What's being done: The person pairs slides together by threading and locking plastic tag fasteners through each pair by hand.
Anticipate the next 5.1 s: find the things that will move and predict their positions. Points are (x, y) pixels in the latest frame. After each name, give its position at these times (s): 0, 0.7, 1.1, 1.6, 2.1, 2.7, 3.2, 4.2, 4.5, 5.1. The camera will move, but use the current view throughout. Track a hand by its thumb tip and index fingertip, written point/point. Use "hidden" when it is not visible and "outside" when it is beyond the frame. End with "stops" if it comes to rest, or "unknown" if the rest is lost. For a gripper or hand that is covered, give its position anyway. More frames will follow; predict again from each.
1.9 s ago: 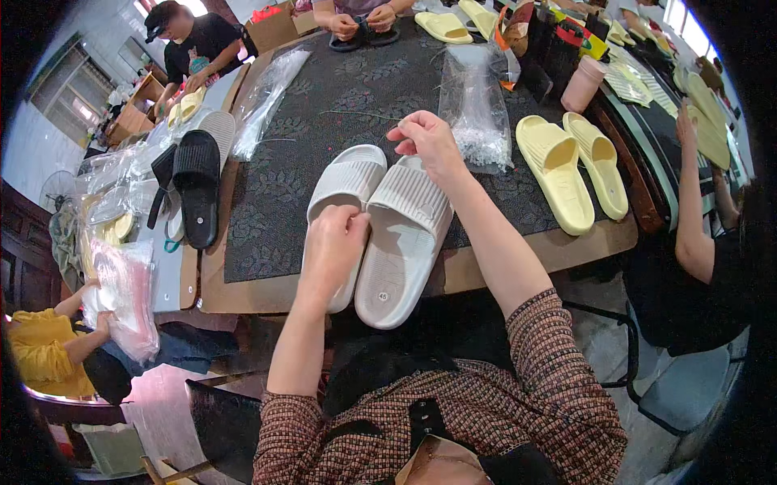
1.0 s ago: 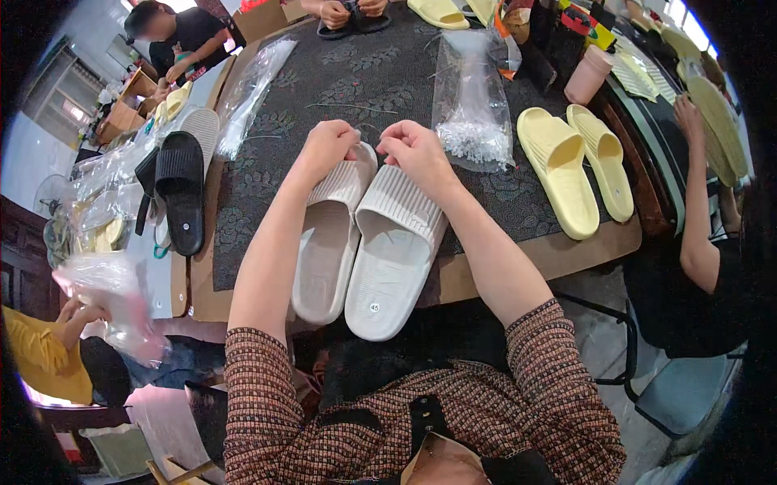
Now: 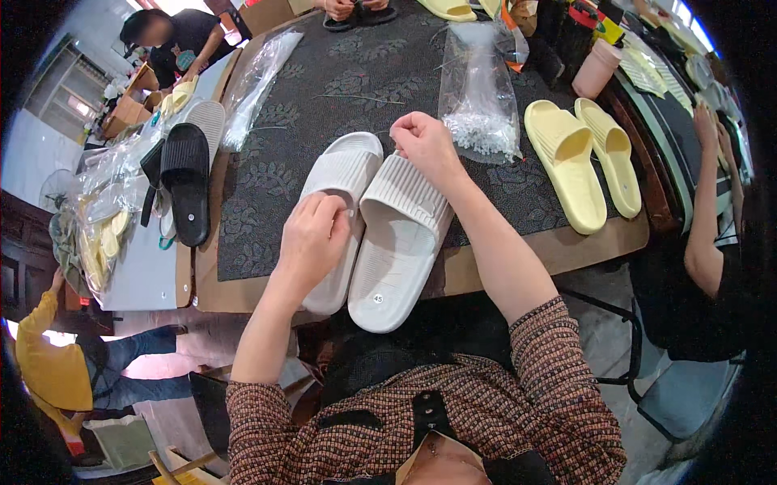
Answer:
clear plastic tag fastener: (386, 132) (397, 135) (387, 139) (384, 131) (400, 124) (395, 136) (406, 122) (393, 125) (389, 131) (388, 135)
left hand: (344, 216)/(341, 210) (329, 165)/(328, 160) (367, 142)/(365, 139) (370, 128)/(369, 128) (392, 127)/(393, 124) (375, 136)/(375, 133) (393, 129)/(397, 124) (384, 125)/(386, 120) (383, 129)/(383, 127) (383, 134)/(383, 132)
right hand: (394, 131)/(393, 131) (410, 132)/(409, 135) (404, 132)/(401, 135) (399, 127)/(400, 133) (404, 123)/(407, 120) (417, 138)/(417, 136) (412, 127)/(415, 125) (408, 125)/(409, 124) (402, 132)/(402, 132) (398, 133)/(399, 134)

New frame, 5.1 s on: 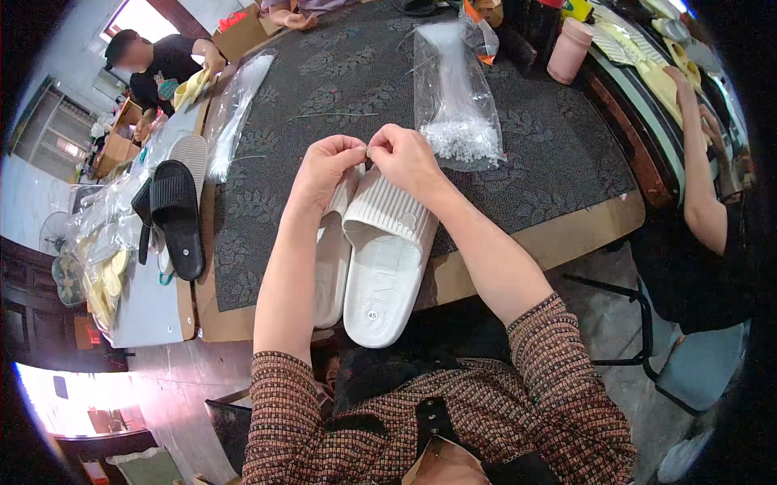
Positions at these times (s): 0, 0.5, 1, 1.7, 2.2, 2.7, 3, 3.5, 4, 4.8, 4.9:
white ribbed slide: (333, 242) (333, 242) (333, 242) (333, 242) (333, 242) (333, 242) (333, 242) (333, 242) (346, 264) (538, 161) (536, 160)
white ribbed slide with size sticker: (387, 255) (387, 255) (387, 255) (387, 255) (387, 255) (387, 255) (387, 255) (387, 255) (412, 240) (595, 155) (593, 156)
clear plastic tag fastener: (367, 150) (364, 144) (354, 139) (365, 145) (359, 127) (374, 143) (348, 160) (348, 160) hidden hidden hidden
left hand: (361, 151)/(361, 148) (357, 143)/(359, 144) (315, 129)/(319, 128) (354, 139)/(356, 144) (330, 137)/(328, 127) (283, 178)/(285, 170) (275, 176)/(276, 168) (274, 180)/(276, 171) stops
right hand: (375, 147)/(376, 148) (370, 148)/(374, 145) (376, 151)/(379, 151) (377, 151)/(379, 148) (379, 147)/(380, 144) (385, 148)/(383, 141) (369, 157)/(363, 146) (359, 266)/(346, 231) (370, 253)/(374, 246) (562, 163)/(563, 159) (556, 167)/(557, 162)

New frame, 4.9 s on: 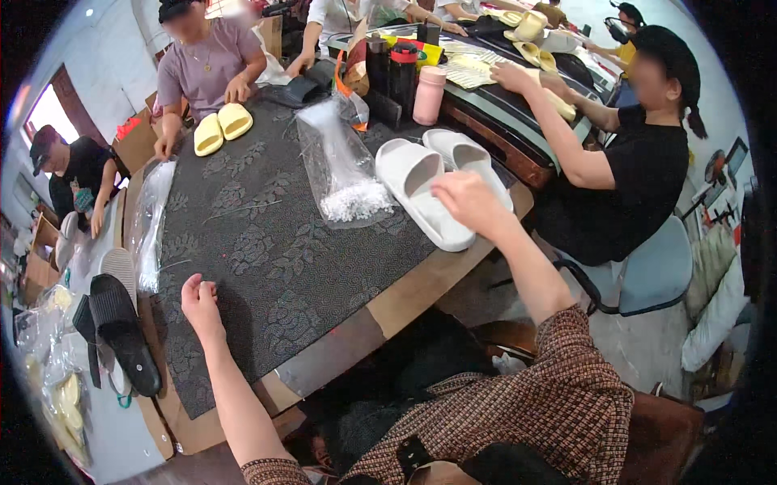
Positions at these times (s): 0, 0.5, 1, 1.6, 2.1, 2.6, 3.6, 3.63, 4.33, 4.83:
black slide with size sticker: (123, 333) (123, 333) (122, 348) (134, 323) (135, 287) (272, 323) (310, 307) stops
black slide: (86, 331) (86, 331) (86, 331) (90, 334) (121, 320) (202, 297) (262, 335) (262, 334) (272, 338) (272, 338)
clear plastic tag fastener: hidden hidden hidden hidden hidden (257, 250) (257, 250) (257, 250) (262, 243) (260, 229)
left hand: (204, 283)/(200, 274) (206, 277)/(199, 270) (117, 303)/(105, 298) (110, 318)/(107, 321) (102, 273)/(101, 273) (245, 304)/(244, 297) (268, 304)/(258, 320) (273, 305)/(265, 321) (248, 238)/(243, 231) (256, 233)/(257, 233)
right hand: (436, 192)/(436, 188) (361, 300)/(353, 293) (363, 306)/(353, 298) (360, 307)/(353, 302) (360, 311)/(353, 306) (358, 316)/(353, 308) (359, 311)/(356, 304) (360, 309)/(356, 303) (312, 253)/(306, 246) (269, 238)/(271, 226)

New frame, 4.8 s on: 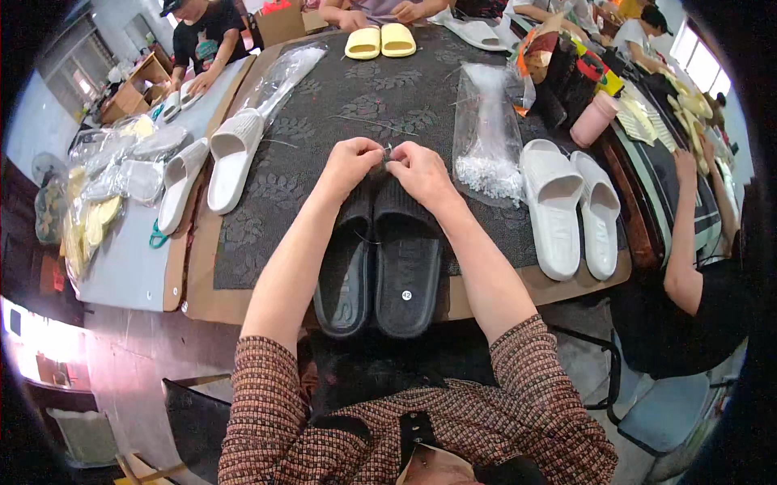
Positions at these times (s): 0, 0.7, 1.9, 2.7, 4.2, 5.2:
clear plastic tag fastener: (388, 152) (382, 153) (383, 158) (384, 157) (368, 155) (373, 155)
left hand: (380, 153)/(381, 153) (376, 154)/(377, 152) (374, 156)/(376, 154) (377, 159)/(378, 155) (353, 143)/(352, 148) (358, 147)/(362, 147)

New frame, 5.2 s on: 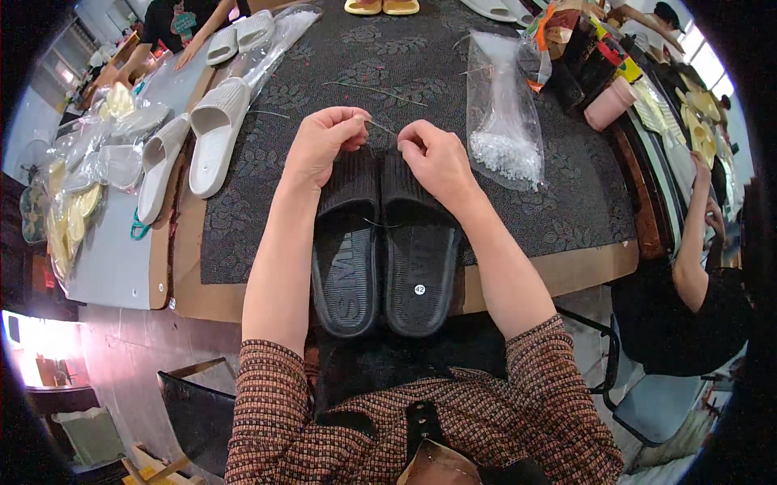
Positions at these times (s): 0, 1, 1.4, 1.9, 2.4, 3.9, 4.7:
clear plastic tag fastener: (382, 127) (385, 131) (385, 127) (386, 130) (386, 132) (388, 135) (362, 126)
left hand: (363, 118)/(367, 117) (369, 126)/(372, 124) (367, 124)/(369, 122) (371, 128)/(371, 126) (372, 126)/(373, 127) (375, 133)/(376, 131) (320, 107)/(324, 107)

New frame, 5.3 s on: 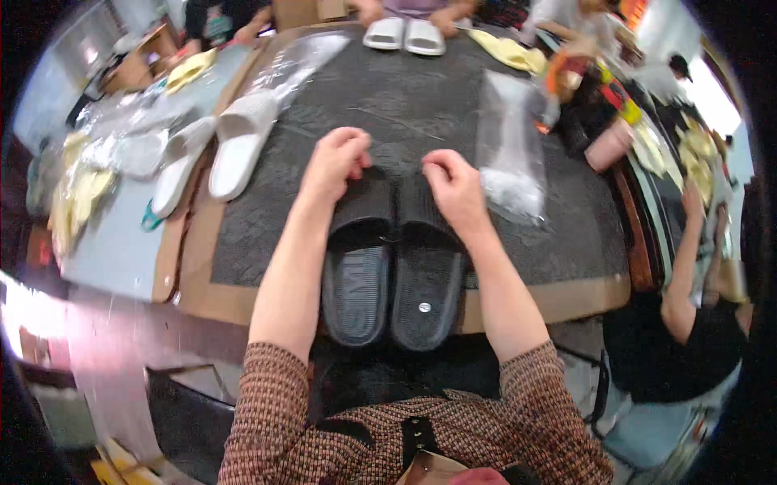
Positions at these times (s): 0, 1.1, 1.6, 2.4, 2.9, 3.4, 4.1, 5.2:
clear plastic tag fastener: (397, 158) (391, 163) (391, 164) (397, 159) (395, 159) (400, 157) (381, 154) (380, 159)
left hand: (366, 137)/(370, 141) (367, 143)/(367, 150) (368, 144)/(368, 152) (381, 154)/(383, 154) (380, 151)/(382, 152) (377, 150)/(381, 154) (375, 154)/(379, 157) (370, 149)/(370, 150)
right hand: (430, 166)/(430, 161) (430, 166)/(428, 164) (427, 167)/(426, 163) (420, 173)/(420, 164) (417, 179)/(417, 171) (420, 174)/(422, 171) (390, 158)/(390, 154) (388, 166)/(389, 164)

